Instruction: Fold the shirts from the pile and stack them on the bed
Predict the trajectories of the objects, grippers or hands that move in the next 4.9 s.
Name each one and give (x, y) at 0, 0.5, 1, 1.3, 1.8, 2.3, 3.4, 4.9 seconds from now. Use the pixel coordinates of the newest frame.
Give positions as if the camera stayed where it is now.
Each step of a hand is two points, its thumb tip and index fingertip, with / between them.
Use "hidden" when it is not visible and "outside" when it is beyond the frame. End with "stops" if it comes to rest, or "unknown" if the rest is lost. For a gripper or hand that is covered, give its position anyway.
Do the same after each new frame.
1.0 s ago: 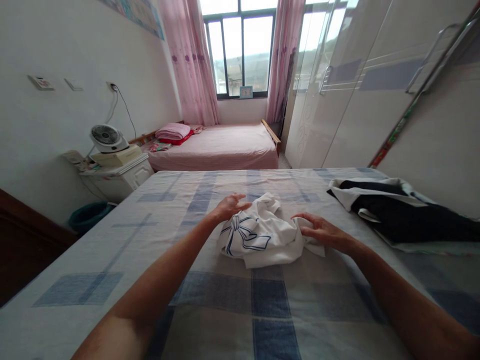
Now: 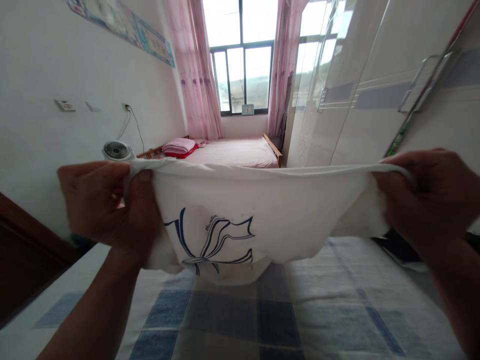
white T-shirt with blue bow print: (255, 218) (253, 225) (250, 222) (253, 204) (271, 271) (266, 269) (264, 254) (264, 254)
right hand: (381, 171)/(377, 163) (297, 190)/(299, 193) (286, 221)/(288, 226) (334, 177)/(333, 182) (345, 227)/(344, 231) (300, 214)/(298, 207) (299, 206)/(296, 200) (353, 275)/(343, 260)

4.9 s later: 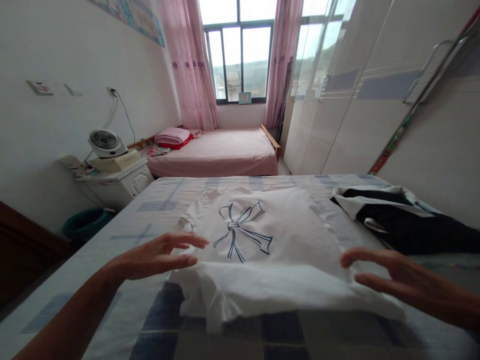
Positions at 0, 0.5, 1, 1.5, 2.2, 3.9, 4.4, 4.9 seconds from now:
white T-shirt with blue bow print: (266, 250) (261, 255) (266, 253) (265, 255) (266, 253) (257, 204) (261, 210) (262, 216)
left hand: (194, 255)/(207, 245) (237, 225)/(239, 215) (214, 216)/(213, 207) (214, 215)/(212, 206) (214, 213)/(212, 204) (182, 153)/(182, 146) (187, 208)/(191, 203) (174, 223)/(180, 213)
right hand: (356, 270)/(346, 255) (253, 233)/(248, 217) (307, 206)/(309, 199) (307, 205)/(309, 198) (305, 203)/(307, 194) (328, 157)/(325, 149) (342, 203)/(336, 197) unknown

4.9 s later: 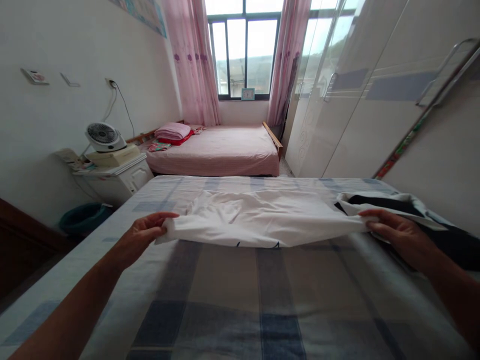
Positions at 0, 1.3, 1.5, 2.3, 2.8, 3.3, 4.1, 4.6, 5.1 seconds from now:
white T-shirt with blue bow print: (263, 220) (262, 230) (263, 229) (261, 232) (260, 234) (266, 240) (263, 239) (265, 232) (265, 240)
left hand: (170, 229)/(178, 217) (176, 271)/(189, 255) (162, 272)/(176, 269) (200, 204)/(201, 200) (208, 197)/(208, 197) (190, 225)/(196, 222) (213, 216)/(210, 219) (210, 185)/(210, 175) (204, 235)/(211, 226)

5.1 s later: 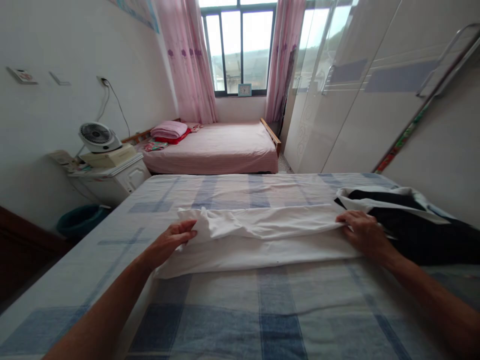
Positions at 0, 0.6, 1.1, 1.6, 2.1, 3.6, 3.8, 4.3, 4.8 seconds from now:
left hand: (200, 235)/(208, 225) (192, 210)/(196, 199) (200, 246)/(208, 236) (202, 235)/(204, 236) (200, 232)/(200, 230) (201, 236)/(198, 219) (194, 230)/(192, 218) (184, 226)/(174, 238) (199, 239)/(192, 240)
right hand: (343, 228)/(336, 226) (340, 201)/(335, 198) (348, 226)/(337, 222) (253, 223)/(248, 219) (237, 230)/(235, 215) (308, 215)/(311, 205) (326, 215)/(329, 206) (336, 215)/(332, 209) (335, 215)/(331, 209)

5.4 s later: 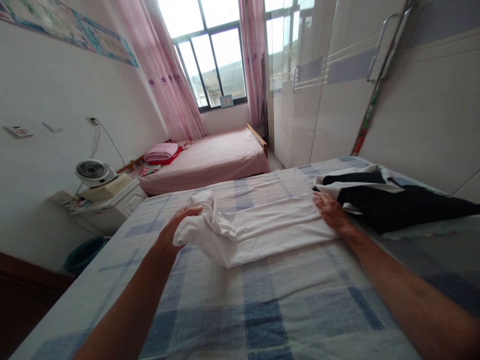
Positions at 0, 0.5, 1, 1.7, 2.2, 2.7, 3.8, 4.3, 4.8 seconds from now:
white T-shirt with blue bow print: (259, 228) (295, 224) (293, 224) (296, 220) (300, 213) (269, 187) (270, 220) stops
right hand: (315, 197)/(311, 193) (331, 188)/(319, 188) (315, 206)/(317, 196) (277, 236)/(272, 213) (289, 225)/(277, 216) (286, 150)/(278, 144) (276, 211)/(276, 201) (279, 210)/(279, 202) (281, 209)/(279, 201)

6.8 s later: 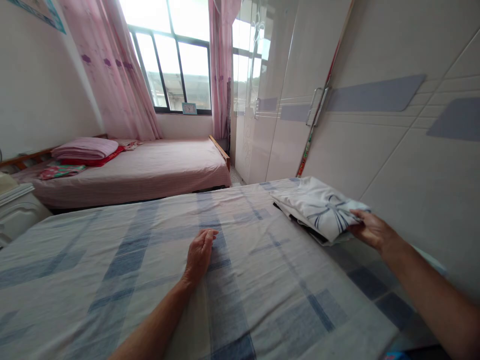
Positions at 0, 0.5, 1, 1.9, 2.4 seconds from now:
left hand: (211, 231)/(220, 234) (214, 233)/(220, 239) (213, 235)/(221, 240) (185, 214)/(184, 213) (178, 200)/(173, 196)
right hand: (349, 207)/(345, 204) (370, 210)/(379, 199) (308, 205)/(308, 196) (250, 201)/(253, 196) (244, 190)/(248, 186)

